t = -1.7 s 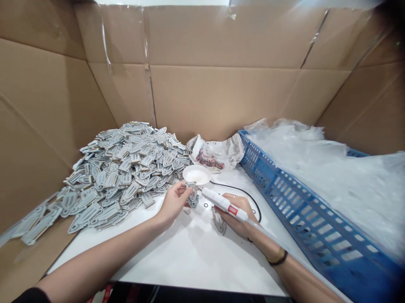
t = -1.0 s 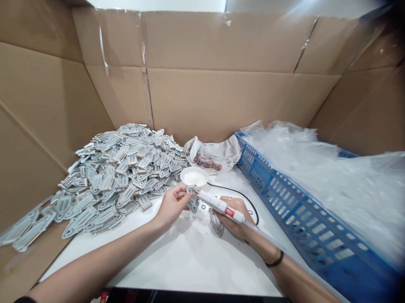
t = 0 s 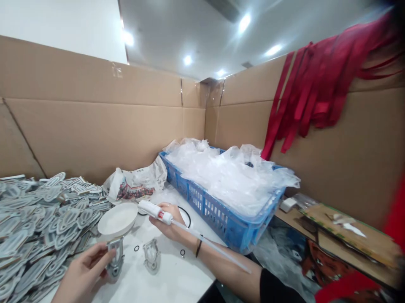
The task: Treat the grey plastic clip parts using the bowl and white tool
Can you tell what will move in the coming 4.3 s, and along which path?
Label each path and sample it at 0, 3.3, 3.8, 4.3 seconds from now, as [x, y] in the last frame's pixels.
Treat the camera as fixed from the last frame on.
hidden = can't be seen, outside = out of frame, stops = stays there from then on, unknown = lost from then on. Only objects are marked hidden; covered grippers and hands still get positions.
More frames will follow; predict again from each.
white pen-shaped tool with red label and hose: [156, 212] hidden [181, 178] hidden

